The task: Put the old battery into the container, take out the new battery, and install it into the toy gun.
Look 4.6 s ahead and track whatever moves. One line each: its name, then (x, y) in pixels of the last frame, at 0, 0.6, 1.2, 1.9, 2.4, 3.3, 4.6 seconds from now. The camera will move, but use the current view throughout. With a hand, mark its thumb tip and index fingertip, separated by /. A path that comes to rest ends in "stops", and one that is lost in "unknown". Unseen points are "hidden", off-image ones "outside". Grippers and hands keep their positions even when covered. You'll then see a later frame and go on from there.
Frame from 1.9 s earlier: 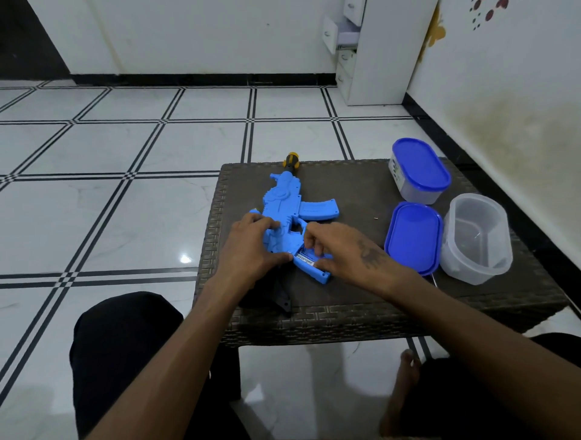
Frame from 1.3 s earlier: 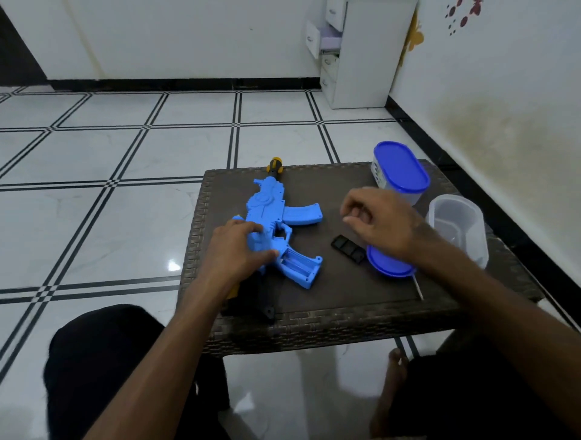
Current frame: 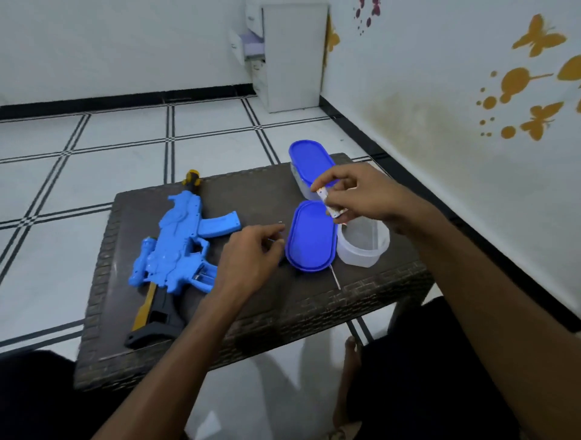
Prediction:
blue toy gun: (177, 249) (166, 242) (159, 240) (161, 241) (163, 240) (178, 247) (174, 236)
white battery: (329, 202) (211, 265) (199, 280) (211, 284) stops
left hand: (280, 241)/(284, 226) (183, 270)/(171, 246) (183, 269)/(170, 245) (183, 268)/(170, 245) (183, 270)/(170, 245) (340, 235)/(345, 229) (193, 266)/(192, 251)
right hand: (331, 201)/(314, 194) (217, 271)/(207, 262) (200, 280)/(188, 275) (216, 281)/(200, 283) (221, 259)/(205, 261) (342, 222)/(346, 219) (222, 283)/(220, 275)

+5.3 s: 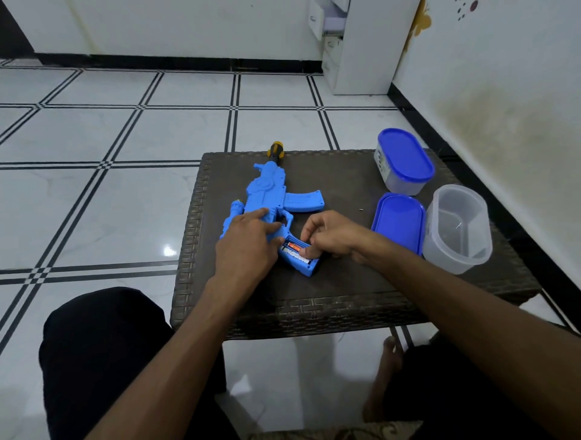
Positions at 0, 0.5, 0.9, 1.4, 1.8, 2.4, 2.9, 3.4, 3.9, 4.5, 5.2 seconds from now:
blue toy gun: (265, 202) (261, 203) (258, 213) stops
blue oval lid: (399, 222) (399, 222) (401, 208) (426, 213) (453, 199) (459, 218) (461, 223) (452, 227) (450, 230) (465, 224) (480, 221)
clear plastic container: (458, 230) (458, 230) (458, 230) (458, 230) (458, 230) (458, 230) (458, 230) (465, 256) (459, 259) (466, 257) (477, 248)
left hand: (280, 235)/(279, 220) (295, 229)/(296, 213) (329, 229)/(331, 217) (388, 221)/(388, 218) (432, 210)/(424, 207) (447, 223)/(435, 207) (450, 230)/(438, 215) (446, 233)/(438, 217) (446, 233)/(437, 220) (452, 238)/(436, 219) (459, 241)/(443, 221)
right hand: (300, 257)/(302, 242) (356, 262)/(358, 226) (375, 250)/(378, 228) (453, 207)/(450, 192) (482, 214)/(486, 195) (500, 227)/(495, 219) (490, 235)/(494, 220) (462, 199)/(471, 177) (460, 196)/(466, 182) (480, 245)/(475, 248) (509, 240)/(509, 235)

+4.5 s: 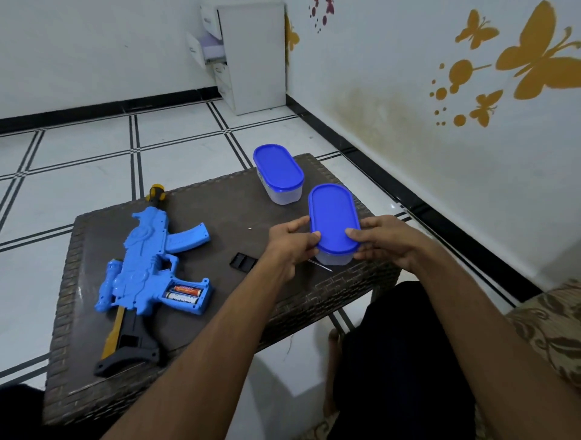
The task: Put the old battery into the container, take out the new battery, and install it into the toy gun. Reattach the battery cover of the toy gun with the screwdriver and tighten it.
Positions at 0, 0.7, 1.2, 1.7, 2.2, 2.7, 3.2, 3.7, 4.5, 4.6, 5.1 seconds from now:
clear plastic container: (333, 249) (342, 237) (340, 232) stops
black battery cover: (243, 263) (243, 263) (246, 263) (218, 262) (203, 291) (201, 295) (190, 290) stops
left hand: (321, 234)/(310, 220) (327, 236)/(314, 220) (206, 256)/(214, 246) (166, 295)/(156, 272) (172, 294)/(161, 266) (171, 295)/(160, 266) (171, 296)/(162, 267) (172, 296)/(164, 269) (177, 287)/(163, 267) stops
right hand: (345, 234)/(347, 235) (366, 222)/(369, 217) (246, 272)/(249, 255) (225, 261)/(219, 246) (206, 305)/(196, 284) (207, 308)/(202, 290) (192, 309)/(188, 290) (192, 313)/(188, 281) (207, 290)/(194, 279) stops

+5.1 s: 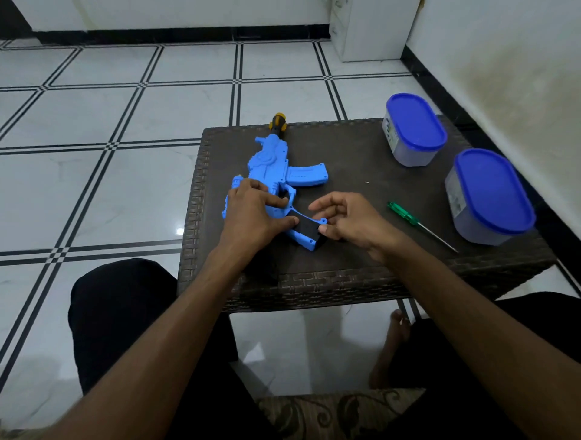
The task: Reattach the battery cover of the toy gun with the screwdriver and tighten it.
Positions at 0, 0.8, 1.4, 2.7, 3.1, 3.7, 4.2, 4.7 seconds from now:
tiny metal screw: (367, 181) (364, 184) (365, 185) hidden hidden hidden hidden (320, 230)
left hand: (297, 218)/(286, 197) (302, 231)/(287, 195) (302, 231)/(288, 195) (328, 233)/(289, 198) (325, 232)/(289, 205) (325, 232)/(289, 202) (305, 220)/(289, 196) (304, 221)/(288, 194)
right hand: (320, 231)/(311, 213) (366, 180)/(365, 181) (369, 184)/(366, 182) (356, 196)/(349, 188) (345, 203)/(336, 185) (342, 194)/(340, 194) (345, 191)/(342, 195) (323, 226)/(324, 227)

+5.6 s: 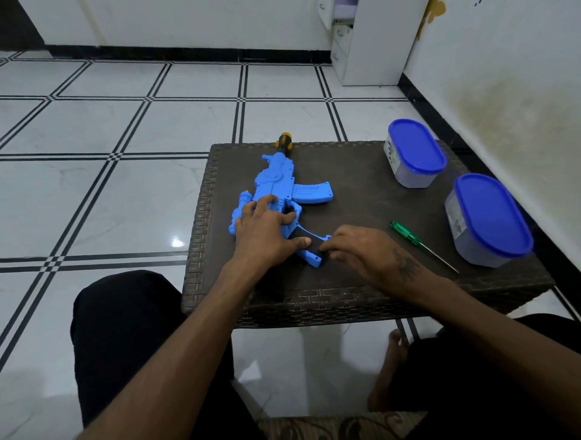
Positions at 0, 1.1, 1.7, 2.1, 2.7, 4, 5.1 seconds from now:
green-handled screwdriver: (420, 243) (350, 216) (344, 216) (345, 215) (336, 220) (331, 223) (334, 225)
right hand: (331, 250)/(320, 246) (351, 187)/(355, 174) (344, 189)/(347, 175) (327, 194)/(324, 187) (336, 198)/(313, 176) (322, 202)/(300, 190) (315, 207)/(317, 206)

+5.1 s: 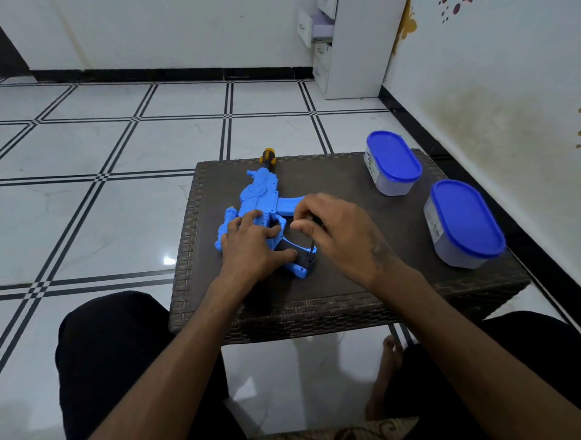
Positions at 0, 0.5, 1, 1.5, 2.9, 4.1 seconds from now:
blue toy gun: (258, 209) (257, 208) (258, 208) (258, 209) (257, 217) (302, 199)
green-handled screwdriver: (312, 237) (310, 220) (307, 221) (313, 229) (330, 217) (385, 198)
left hand: (294, 251)/(279, 224) (294, 250)/(278, 225) (294, 251)/(278, 228) (294, 251)/(278, 224) (282, 268)/(246, 218) (318, 222)/(320, 205)
right hand: (295, 219)/(297, 219) (293, 218)/(287, 205) (283, 228)/(300, 218) (317, 226)/(284, 220) (330, 190)/(329, 182) (376, 200)/(379, 185)

